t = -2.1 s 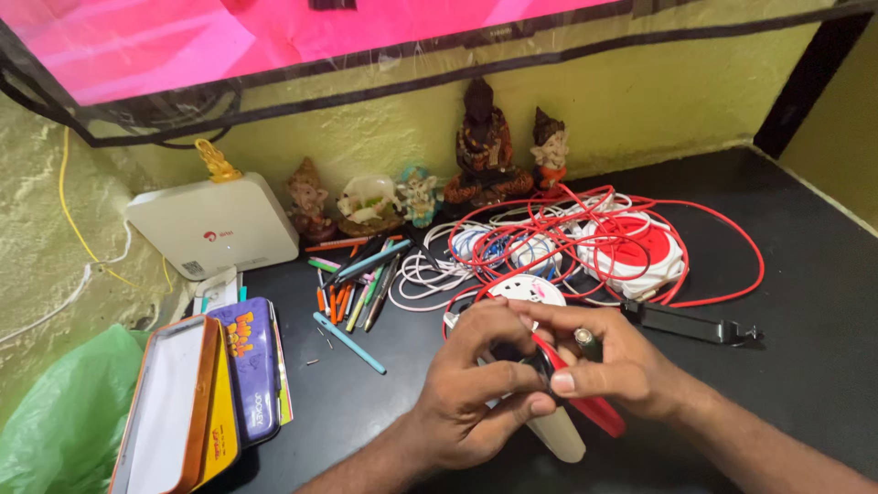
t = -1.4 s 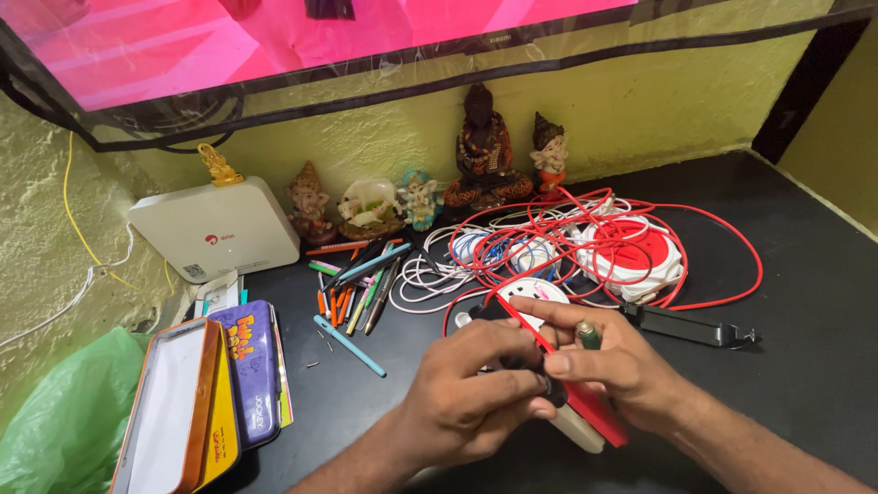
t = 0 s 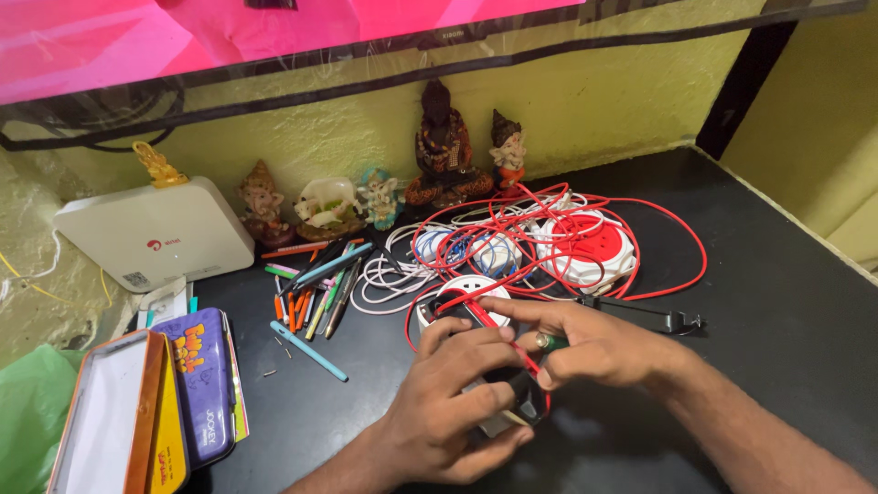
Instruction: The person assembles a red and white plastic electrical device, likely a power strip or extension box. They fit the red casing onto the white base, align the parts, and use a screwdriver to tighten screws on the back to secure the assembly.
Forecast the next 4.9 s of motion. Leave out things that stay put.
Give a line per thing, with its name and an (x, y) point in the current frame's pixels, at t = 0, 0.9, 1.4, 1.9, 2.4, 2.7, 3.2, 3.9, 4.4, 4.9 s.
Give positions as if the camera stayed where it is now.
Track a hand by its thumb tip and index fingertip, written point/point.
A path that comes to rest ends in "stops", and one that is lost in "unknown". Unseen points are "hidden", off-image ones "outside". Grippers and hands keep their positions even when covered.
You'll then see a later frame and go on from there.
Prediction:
red plastic casing with round hole: (519, 354) (504, 339) (505, 344) (510, 368) (513, 392) (514, 393) (518, 397) (521, 376) (503, 394) (520, 374)
white plastic base: (491, 419) (488, 416) (483, 421) (476, 420) (482, 424) (485, 432) (486, 434) (483, 423) (462, 405) (471, 396)
black plastic side panel: (508, 377) (494, 360) (495, 366) (492, 368) (490, 372) (493, 375) (489, 372) (480, 337) (474, 313) (488, 343)
green-handled screwdriver: (549, 342) (550, 331) (546, 340) (543, 342) (548, 347) (547, 349) (548, 346) (531, 383) (560, 348) (555, 343)
left hand: (522, 438)/(511, 400) (516, 419)/(506, 364) (514, 414)/(500, 380) (505, 408)/(484, 366) (498, 414)/(484, 372) (506, 423)/(486, 381) (498, 417)/(479, 378) (473, 364)/(475, 354) (481, 376)/(488, 367) (510, 418)/(493, 332)
right hand: (547, 377)/(484, 303) (529, 361)/(486, 294) (530, 368)/(483, 295) (517, 367)/(481, 300) (511, 362)/(489, 324) (516, 369)/(494, 328) (513, 368)/(501, 335) (492, 451)/(488, 317) (517, 356)/(494, 295) (523, 349)/(513, 277)

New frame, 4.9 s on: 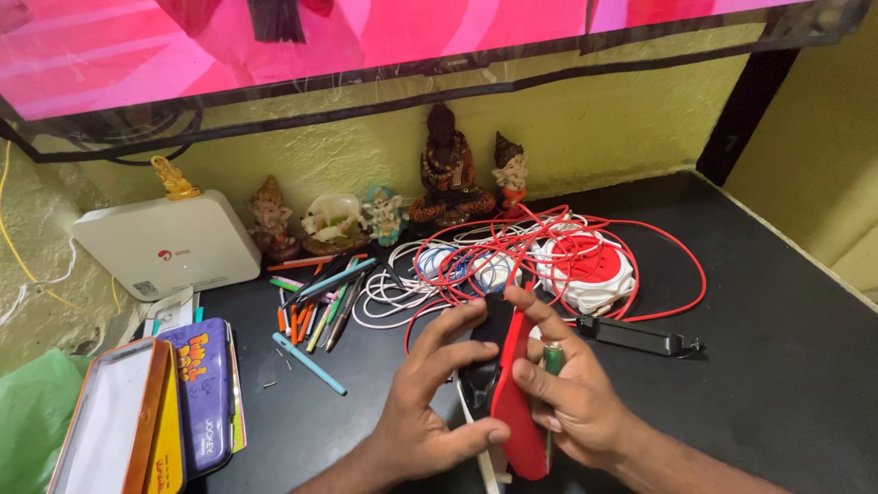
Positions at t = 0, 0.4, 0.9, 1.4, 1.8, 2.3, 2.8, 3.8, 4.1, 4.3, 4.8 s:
red plastic casing with round hole: (517, 391) (514, 407) (520, 409) (530, 405) (531, 389) (523, 386) (506, 388) (469, 479) (478, 474) (497, 474) (586, 436)
white plastic base: (469, 412) (467, 448) (473, 429) (484, 420) (469, 403) (479, 445) (472, 441) (413, 489) (428, 477) (456, 473) (476, 442)
black plastic side panel: (487, 360) (485, 400) (491, 389) (504, 394) (492, 378) (502, 396) (487, 410) (420, 416) (426, 405) (446, 395) (458, 367)
green-handled screwdriver: (553, 362) (545, 383) (546, 374) (550, 382) (545, 379) (536, 383) (542, 389) (529, 419) (514, 395) (520, 388) hidden
left hand: (506, 434)/(491, 349) (510, 470)/(492, 394) (507, 492)/(493, 361) outside/(461, 312) (510, 462)/(457, 317) (464, 356)/(453, 323) (456, 359)/(446, 353) (433, 342)/(450, 350) (422, 336)/(430, 343) (428, 331)/(432, 341) (412, 326)/(420, 332)
right hand: (521, 366)/(513, 296) (522, 391)/(504, 321) (530, 381)/(510, 320) (537, 396)/(506, 308) (549, 419)/(496, 315) (531, 425)/(484, 333) (526, 403)/(485, 354) (507, 488)/(469, 349) (506, 482)/(463, 358) (492, 424)/(469, 365) (509, 401)/(475, 405)

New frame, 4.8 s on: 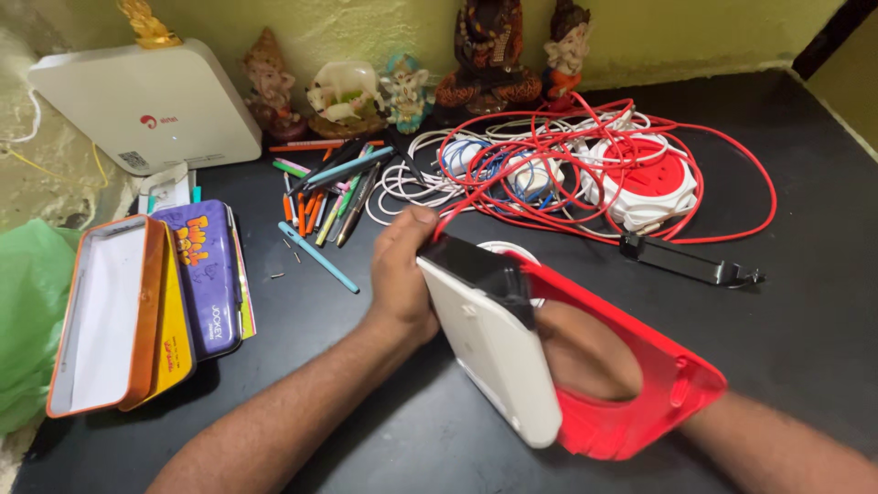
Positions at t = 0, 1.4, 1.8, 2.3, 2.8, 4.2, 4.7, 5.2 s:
red plastic casing with round hole: (617, 357) (626, 289) (609, 303) (579, 366) (602, 356) (629, 337) (627, 345) (641, 346)
white plastic base: (491, 350) (470, 334) (473, 321) (480, 365) (473, 377) (499, 374) stops
black plastic side panel: (477, 272) (446, 254) (434, 245) (481, 306) (481, 306) hidden hidden hidden
left hand: (428, 221)/(437, 229) (435, 198)/(451, 219) (406, 176)/(423, 180) (448, 255)/(444, 280) (424, 261)/(426, 291) (527, 301)/(514, 297) (530, 324)/(514, 312) (530, 317)/(516, 302)
right hand: (534, 313)/(493, 312) (544, 317)/(552, 350) (533, 309)/(543, 341) (526, 338)/(535, 355) (514, 344)/(508, 358) (526, 306)/(520, 277) (539, 315)/(546, 280) (537, 310)/(535, 291)

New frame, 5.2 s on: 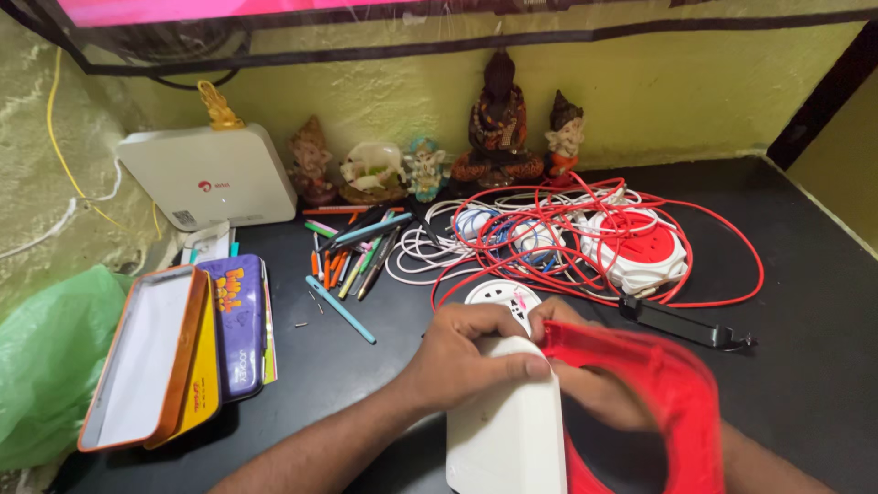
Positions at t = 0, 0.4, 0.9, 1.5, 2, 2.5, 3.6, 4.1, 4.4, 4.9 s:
red plastic casing with round hole: (638, 405) (645, 427) (652, 413) (654, 435) (665, 420) (650, 413) (664, 408) (648, 392) (579, 282) (519, 295)
white plastic base: (505, 428) (519, 442) (538, 435) (546, 443) (534, 440) (534, 430) (546, 425) (526, 413) (517, 414) (527, 416)
left hand: (535, 371)/(523, 358) (538, 366)/(529, 364) (518, 360)/(526, 346) (526, 371)/(530, 357) (524, 382)/(523, 361) (530, 365)/(534, 350) (539, 363)/(542, 358) (511, 333)/(520, 348) (509, 334)/(526, 341) (514, 346)/(530, 351)
right hand: (542, 368)/(541, 350) (544, 370)/(553, 346) (546, 375)/(522, 357) (553, 380)/(553, 339) (560, 383)/(547, 360) (547, 368)/(539, 365) (552, 361)/(542, 337) (572, 346)/(540, 336) (574, 329)/(556, 333) (540, 376)/(556, 283)

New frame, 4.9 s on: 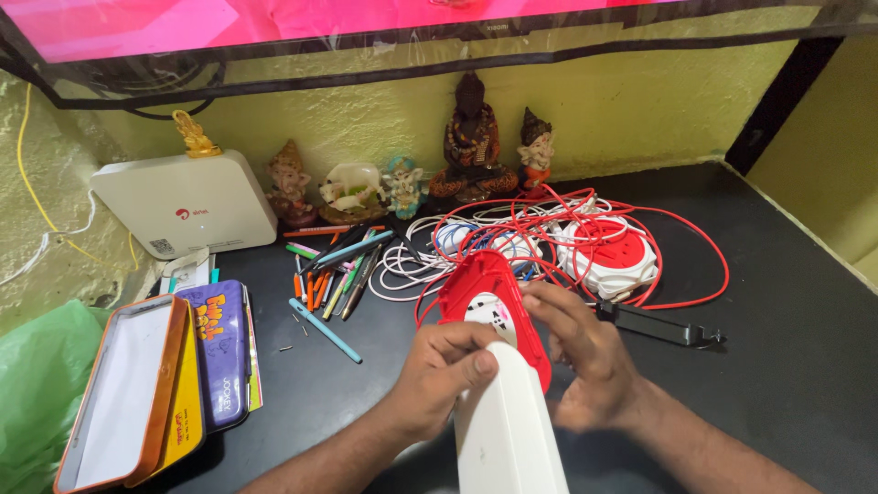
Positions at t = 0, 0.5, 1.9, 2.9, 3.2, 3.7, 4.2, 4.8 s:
red plastic casing with round hole: (494, 309) (531, 318) (507, 331) (527, 355) (545, 363) (559, 381) (565, 407) (561, 434)
white plastic base: (508, 428) (522, 437) (501, 440) (549, 460) (560, 454) (560, 440) (544, 441) (543, 443)
green-handled screwdriver: hidden hidden (564, 389) (584, 392) (590, 384) hidden hidden hidden
left hand: (491, 359)/(508, 363) (514, 403)/(516, 390) (524, 410)/(516, 390) (526, 453)/(535, 419) (524, 442)/(537, 420) (509, 400)/(517, 390) (505, 393)/(508, 388) (504, 387)/(519, 375)
right hand: (519, 387)/(528, 295) (508, 428)/(521, 344) (517, 442)/(528, 366) (555, 457)/(520, 348) (559, 445)/(519, 340) (584, 431)/(520, 331) (540, 370)/(540, 336) (539, 387)/(539, 354)

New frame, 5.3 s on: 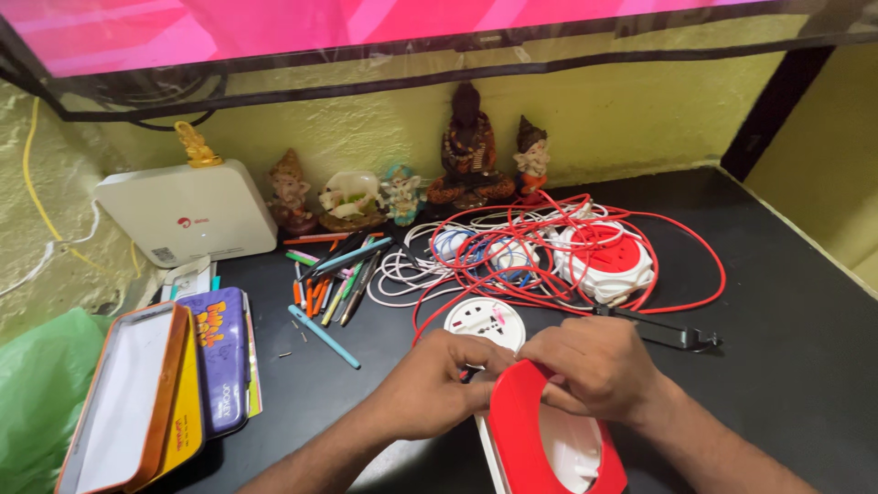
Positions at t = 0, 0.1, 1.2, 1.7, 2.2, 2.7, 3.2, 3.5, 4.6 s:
red plastic casing with round hole: (553, 436) (554, 436) (539, 379) (491, 332) (520, 315) (529, 312) (462, 242) (479, 253) (503, 251)
white plastic base: (542, 446) (543, 446) (535, 372) (483, 326) (492, 344) (516, 379) (502, 290) (518, 308) (617, 251)
green-handled screwdriver: hidden hidden hidden (583, 330) (582, 326) (582, 324) (581, 322) (583, 331) (584, 370)
left hand: (510, 392)/(517, 385) (510, 392)/(520, 387) (469, 329)/(481, 328) (425, 287)/(437, 280) (442, 297)/(451, 290) (453, 300)/(465, 298) (411, 280)/(412, 264) (432, 286)/(438, 277) (458, 312)/(484, 306)
right hand: (523, 385)/(528, 357) (523, 384)/(531, 356) (570, 300)/(539, 288) (568, 346)/(526, 271) (562, 323)/(561, 260) (563, 312)/(575, 252) (551, 340)/(536, 299) (545, 351)/(544, 296) (574, 319)/(557, 332)

